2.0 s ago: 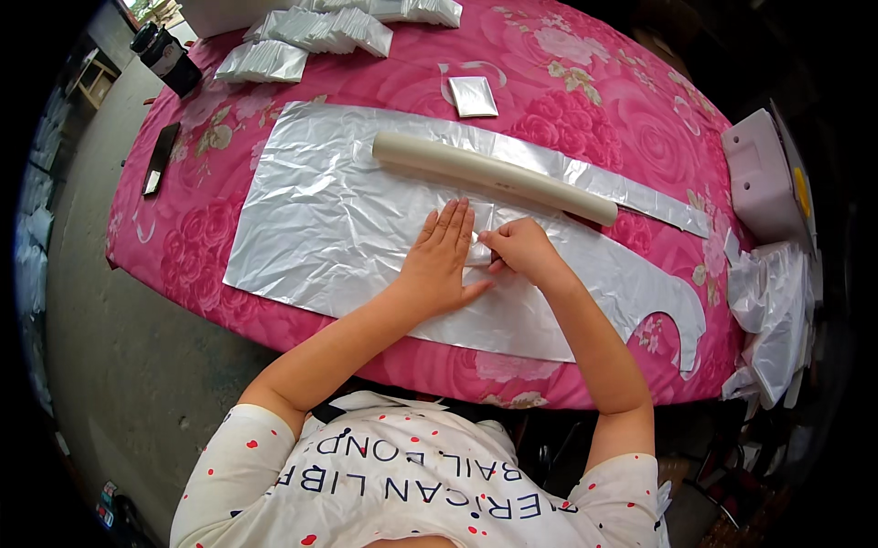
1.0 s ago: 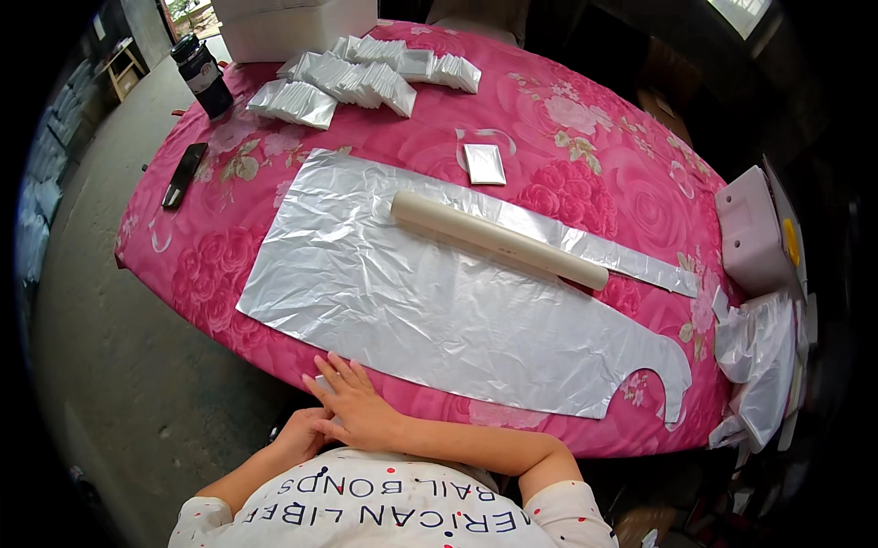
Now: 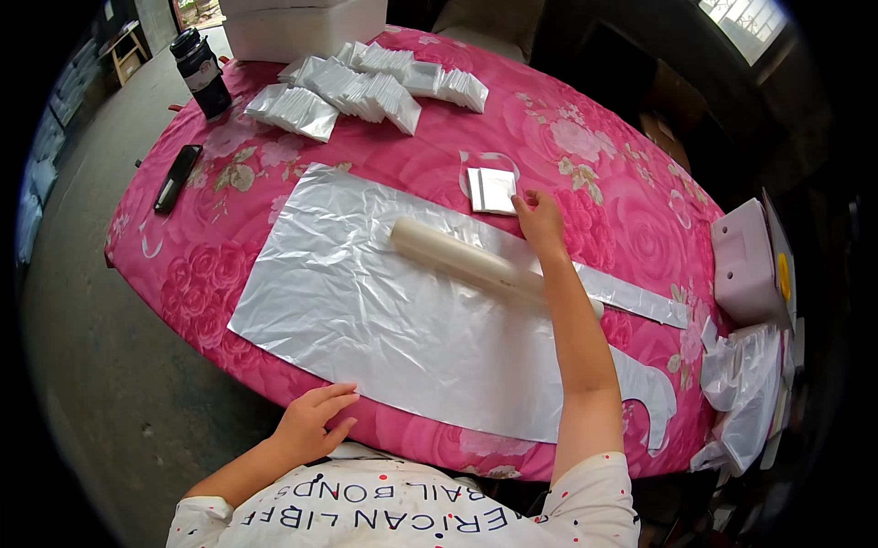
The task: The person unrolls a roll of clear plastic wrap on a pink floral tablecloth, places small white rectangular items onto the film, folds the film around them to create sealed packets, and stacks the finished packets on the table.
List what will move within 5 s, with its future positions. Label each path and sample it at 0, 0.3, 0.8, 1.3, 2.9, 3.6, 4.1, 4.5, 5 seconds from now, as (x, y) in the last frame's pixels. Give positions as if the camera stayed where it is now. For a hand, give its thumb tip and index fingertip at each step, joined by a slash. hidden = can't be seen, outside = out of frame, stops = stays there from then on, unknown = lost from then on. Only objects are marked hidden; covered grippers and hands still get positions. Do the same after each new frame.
cream plastic tube: (499, 270) (525, 299) (514, 396) (536, 382) (522, 370) stops
thin translucent plastic apron: (418, 304) (418, 304) (418, 304) (464, 320) (451, 327) (462, 320) (463, 318) (433, 308) (419, 305)
left hand: (352, 424)/(356, 399) (366, 429)/(372, 405) (481, 410)/(495, 360) (511, 414)/(530, 362) (426, 342)/(448, 317) (492, 387)/(504, 348) (493, 389)/(506, 349) (496, 392)/(511, 353) (498, 312)/(502, 280)
right hand: (512, 200)/(521, 197) (538, 321)/(558, 296) (500, 399)/(511, 381) (631, 390)/(643, 374) (481, 462)/(501, 461) (554, 285)/(532, 301) (688, 294)/(685, 279) (410, 258)/(405, 248) (480, 364)/(484, 334)

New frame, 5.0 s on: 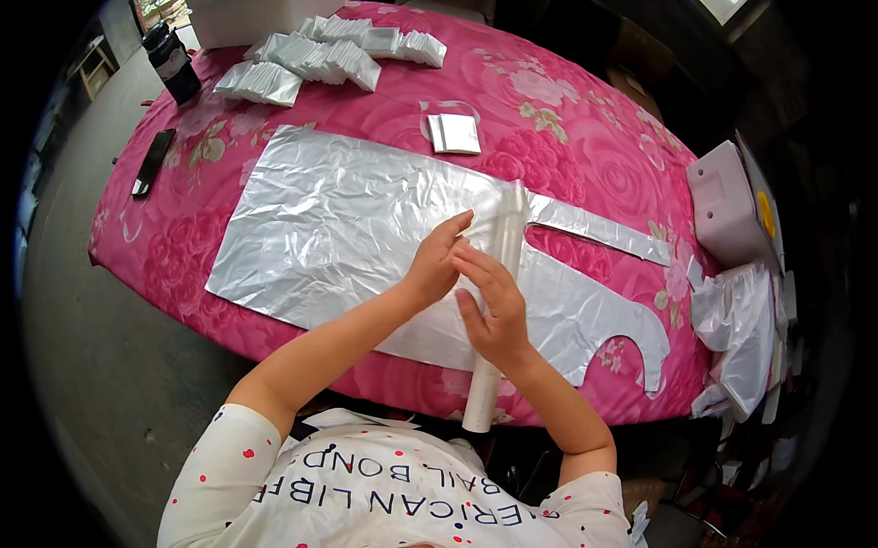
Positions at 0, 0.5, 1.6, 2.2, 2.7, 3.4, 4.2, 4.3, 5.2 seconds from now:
cream plastic tube: (498, 304) (480, 299) (252, 245) (352, 232) (384, 251) (416, 255) (371, 347) (368, 348) (396, 369)
thin translucent plastic apron: (384, 240) (378, 241) (252, 215) (352, 199) (391, 218) (435, 223) (394, 324) (390, 325) (456, 275)
left hand: (467, 246)/(470, 216) (448, 188)/(459, 195) (253, 344)/(227, 309) (343, 363)/(341, 338) (362, 373)/(383, 355) (371, 324)/(372, 305) (333, 404)/(337, 406) (333, 407)/(337, 406) (303, 387)/(316, 357)
right hand: (451, 293)/(451, 260) (464, 333)/(465, 288) (230, 226)/(240, 188) (324, 197)/(338, 180) (366, 240)/(365, 220) (375, 272)/(392, 248) (465, 251)/(463, 257) (463, 252)/(461, 258) (538, 207)/(533, 212)

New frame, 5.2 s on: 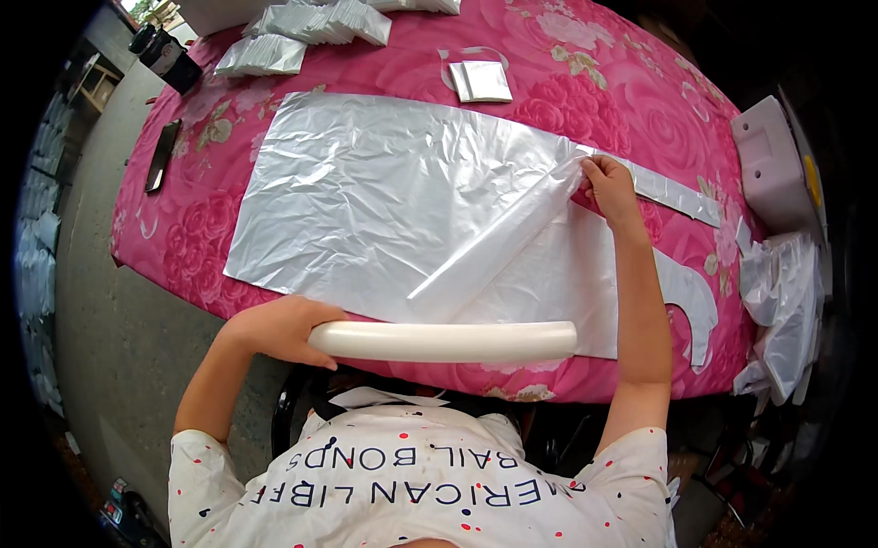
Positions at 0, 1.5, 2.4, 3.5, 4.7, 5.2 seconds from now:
cream plastic tube: (432, 342) (535, 257) (510, 162) stops
thin translucent plastic apron: (497, 236) (475, 286) (475, 281) (490, 261) (482, 274) (480, 232)
left hand: (332, 368)/(346, 334) (464, 382)/(494, 321) (448, 353)/(478, 338) (488, 319)/(485, 257) (454, 296)/(477, 273) (462, 237)/(440, 196)
right hand: (583, 160)/(578, 166) (569, 279)/(564, 243) (507, 313)/(477, 287) (499, 259)/(505, 260) (504, 286)/(489, 273) (501, 235)/(504, 251)

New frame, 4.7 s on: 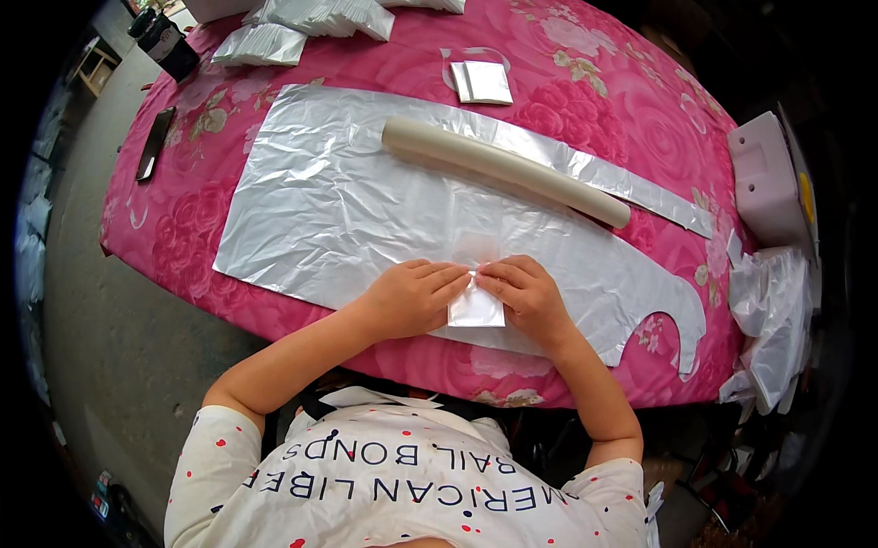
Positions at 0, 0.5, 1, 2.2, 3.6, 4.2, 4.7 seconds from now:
cream plastic tube: (509, 167) (509, 167) (509, 167) (509, 167) (509, 167) (523, 276) (533, 277)
thin translucent plastic apron: (476, 278) (476, 235) (485, 232) (366, 298) (508, 84) stops
thin translucent plastic apron: (405, 212) (405, 212) (405, 212) (405, 212) (405, 212) (405, 212) (475, 222)
left hand: (446, 299)/(471, 276) (457, 239)/(436, 197) (493, 270)/(494, 207) (347, 363)/(367, 371) (363, 366)/(364, 347) (508, 327)/(526, 271) (524, 324)/(542, 268)
right hand: (497, 290)/(483, 277) (496, 238)/(498, 254) (496, 232)/(501, 254) (337, 332)/(353, 263) (526, 137)/(531, 123) (530, 323)/(540, 289) (680, 327)/(688, 319)

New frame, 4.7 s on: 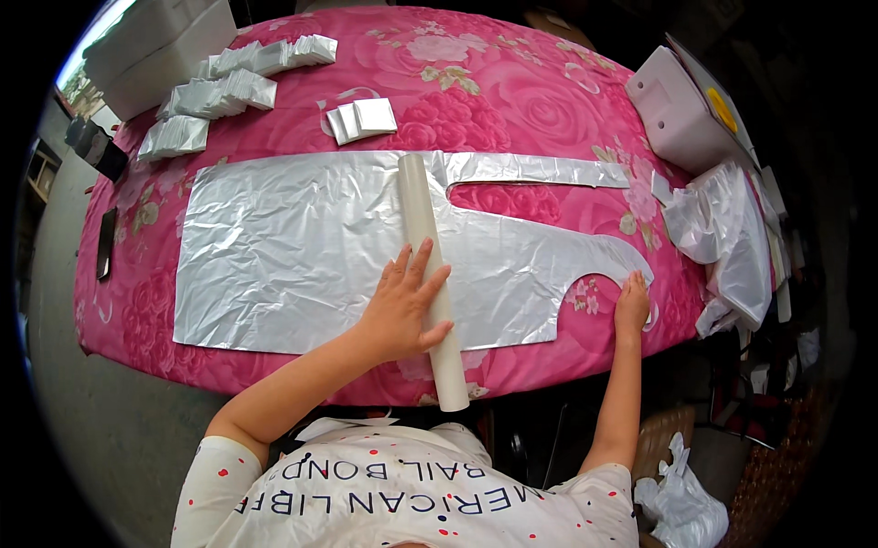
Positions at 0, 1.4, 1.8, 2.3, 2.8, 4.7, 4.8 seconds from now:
thin translucent plastic apron: (381, 247) (331, 268) (362, 259) (352, 258) (353, 255) (318, 251) (321, 251)
left hand: (444, 324)/(446, 269) (376, 324)/(369, 313) (290, 279)/(284, 287) (236, 264)/(229, 258) (419, 296)/(420, 253) (395, 222)/(396, 198) (391, 199)/(395, 183)
right hand: (626, 280)/(632, 270) (376, 339)/(382, 330) (598, 280)/(599, 284) (432, 396)/(464, 391) (430, 393)/(458, 392) (392, 274)/(391, 231) (430, 271)/(432, 231)

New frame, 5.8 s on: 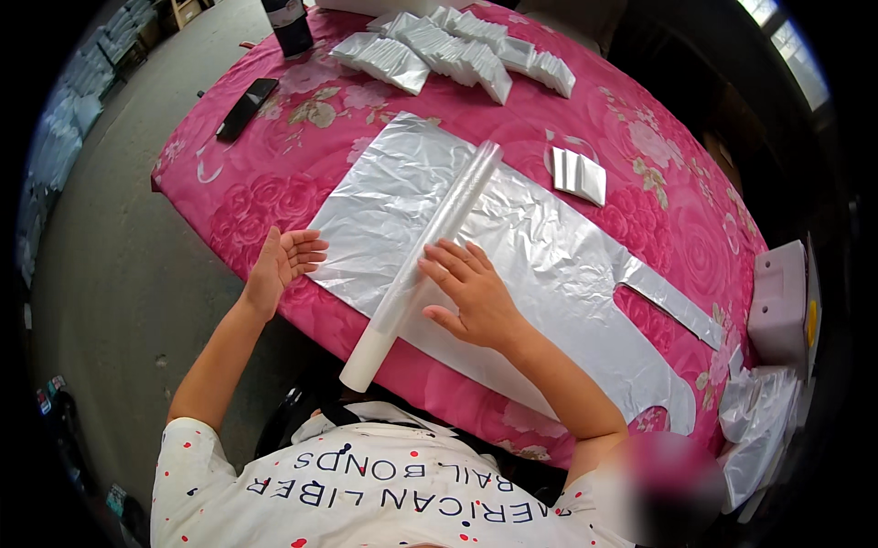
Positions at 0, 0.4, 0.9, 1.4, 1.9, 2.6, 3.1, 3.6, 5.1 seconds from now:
cream plastic tube: (418, 267) (355, 215) (388, 236) (455, 265) (490, 262) (445, 348) (443, 350) (451, 373) (593, 322)
thin translucent plastic apron: (412, 219) (360, 193) (397, 190) (484, 225) (531, 226) (486, 331) (481, 332) (592, 326) (516, 319)
left hand: (271, 224)/(316, 234) (314, 308)/(293, 264) (334, 330)/(368, 320) (422, 374)/(439, 358) (452, 318)/(459, 328) (393, 398)/(391, 393) (394, 403)/(394, 391) (330, 421)/(346, 404) (477, 430)/(508, 376)
right hand: (425, 312)/(422, 263) (309, 216)/(314, 187) (385, 176)/(386, 178) (454, 252)/(448, 231) (446, 299)/(458, 283) (586, 270)/(576, 269) (559, 280)/(556, 289) (669, 303)/(664, 309) (592, 339)/(609, 307)

